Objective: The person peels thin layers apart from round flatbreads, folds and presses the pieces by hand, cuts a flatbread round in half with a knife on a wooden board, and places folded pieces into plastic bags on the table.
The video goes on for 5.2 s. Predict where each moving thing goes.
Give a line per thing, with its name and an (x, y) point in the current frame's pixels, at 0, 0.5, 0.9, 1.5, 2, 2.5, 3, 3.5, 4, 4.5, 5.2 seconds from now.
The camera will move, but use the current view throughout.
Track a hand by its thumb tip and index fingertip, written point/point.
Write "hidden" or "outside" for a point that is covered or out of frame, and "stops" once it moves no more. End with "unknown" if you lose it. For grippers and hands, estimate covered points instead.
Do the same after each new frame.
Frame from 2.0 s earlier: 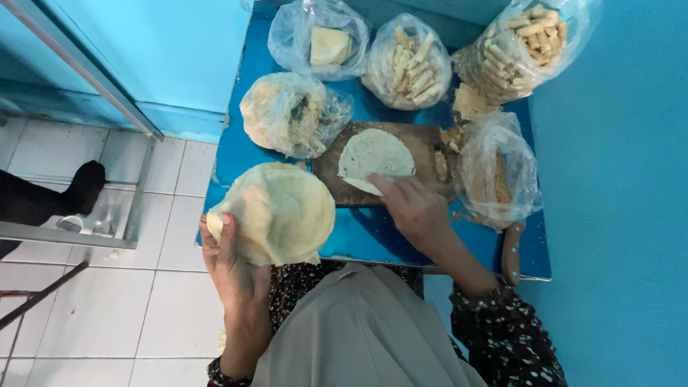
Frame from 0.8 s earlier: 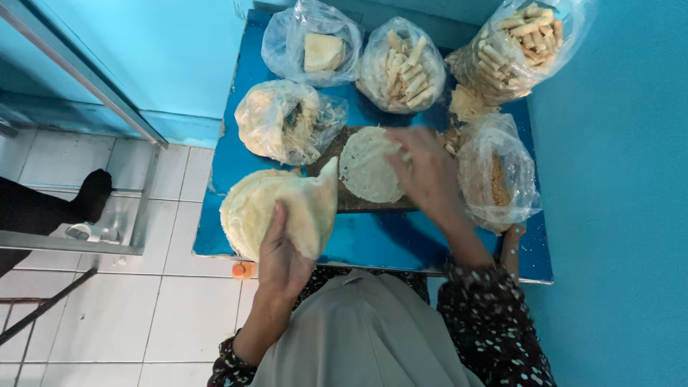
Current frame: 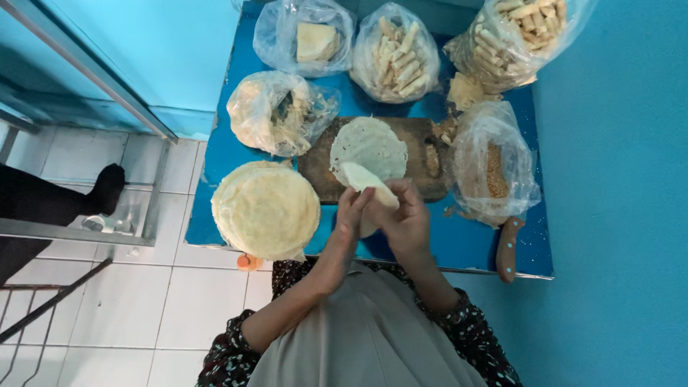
thin pale layered flatbread: (370, 191) (402, 224) (394, 228) (369, 195) (377, 195) (378, 201) (372, 198) (390, 201) (368, 209) (370, 210) (374, 242)
left hand: (342, 225)/(360, 188) (376, 228)/(381, 200) (372, 232)/(374, 228) (363, 223)/(369, 220) (369, 226)/(371, 222) (364, 222)/(367, 224) (347, 205)/(359, 204) (387, 241)/(376, 196) (359, 220)/(379, 210) (322, 210)/(359, 208) (376, 229)/(376, 204)
right hand: (371, 208)/(381, 187) (407, 195)/(402, 199) (400, 191)/(393, 191) (386, 223)/(389, 208) (378, 226)/(382, 221) (395, 218)/(409, 203) (369, 237)/(395, 200) (407, 203)/(425, 182) (391, 220)/(419, 190) (379, 235)/(384, 221) (394, 217)/(387, 216)

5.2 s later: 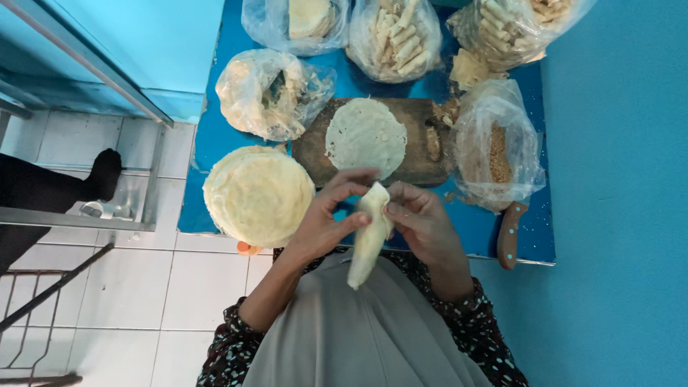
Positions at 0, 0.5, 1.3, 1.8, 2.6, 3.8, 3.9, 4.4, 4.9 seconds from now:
thin pale layered flatbread: (370, 230) (364, 218) (366, 218) (373, 213) (366, 211) (382, 215) stops
left hand: (372, 218)/(372, 192) (363, 218)/(362, 218) (372, 218)/(366, 192) (376, 217)/(371, 209) (355, 197)/(364, 200) (376, 223)/(378, 220) (376, 225)/(379, 224) (373, 221)/(376, 218) (370, 218)/(374, 218)
right hand: (391, 204)/(384, 203) (396, 215)/(392, 208) (395, 222)/(390, 220) (389, 219)/(387, 215) (381, 219)/(376, 216) (379, 236)/(384, 230) (383, 234)/(388, 229) (386, 232)/(387, 225) (388, 225)/(383, 224)

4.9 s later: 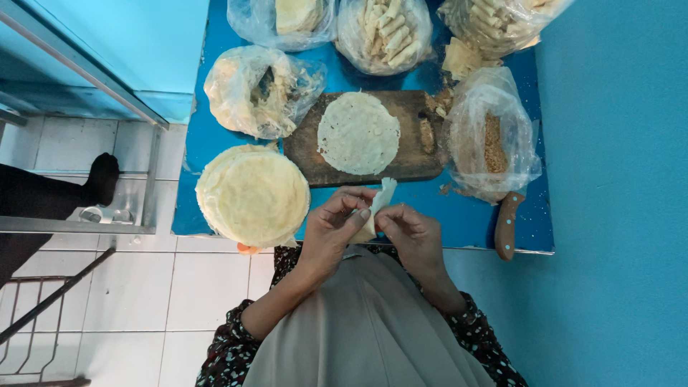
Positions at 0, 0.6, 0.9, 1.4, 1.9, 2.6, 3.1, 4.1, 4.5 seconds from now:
thin pale layered flatbread: (374, 210) (347, 186) (344, 185) (339, 180) (347, 187) (395, 192) (357, 194) (370, 186) (367, 192)
left hand: (365, 214)/(368, 214) (311, 172)/(340, 160) (307, 171)/(336, 159) (304, 172)/(321, 156) (307, 171)/(337, 161) (310, 197)/(321, 171) (314, 185)/(356, 180) (343, 203)/(346, 194) (336, 195)/(339, 183)
right hand: (384, 220)/(379, 219) (359, 241)/(370, 225) (355, 242)/(377, 217) (340, 245)/(349, 232) (395, 208)/(383, 167) (390, 196)/(390, 184) (389, 189)/(406, 159) (396, 169)/(409, 148) (390, 173)/(397, 154)

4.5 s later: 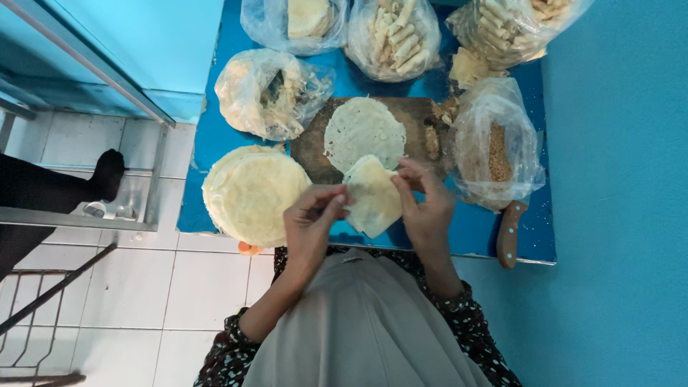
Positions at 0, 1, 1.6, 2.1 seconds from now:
left hand: (341, 197)/(344, 186) (361, 215)/(363, 206) (366, 216)/(354, 181) (373, 221)/(365, 183)
right hand: (395, 178)/(403, 160) (379, 220)/(389, 203) (384, 219)/(399, 200) (395, 208)/(412, 196)

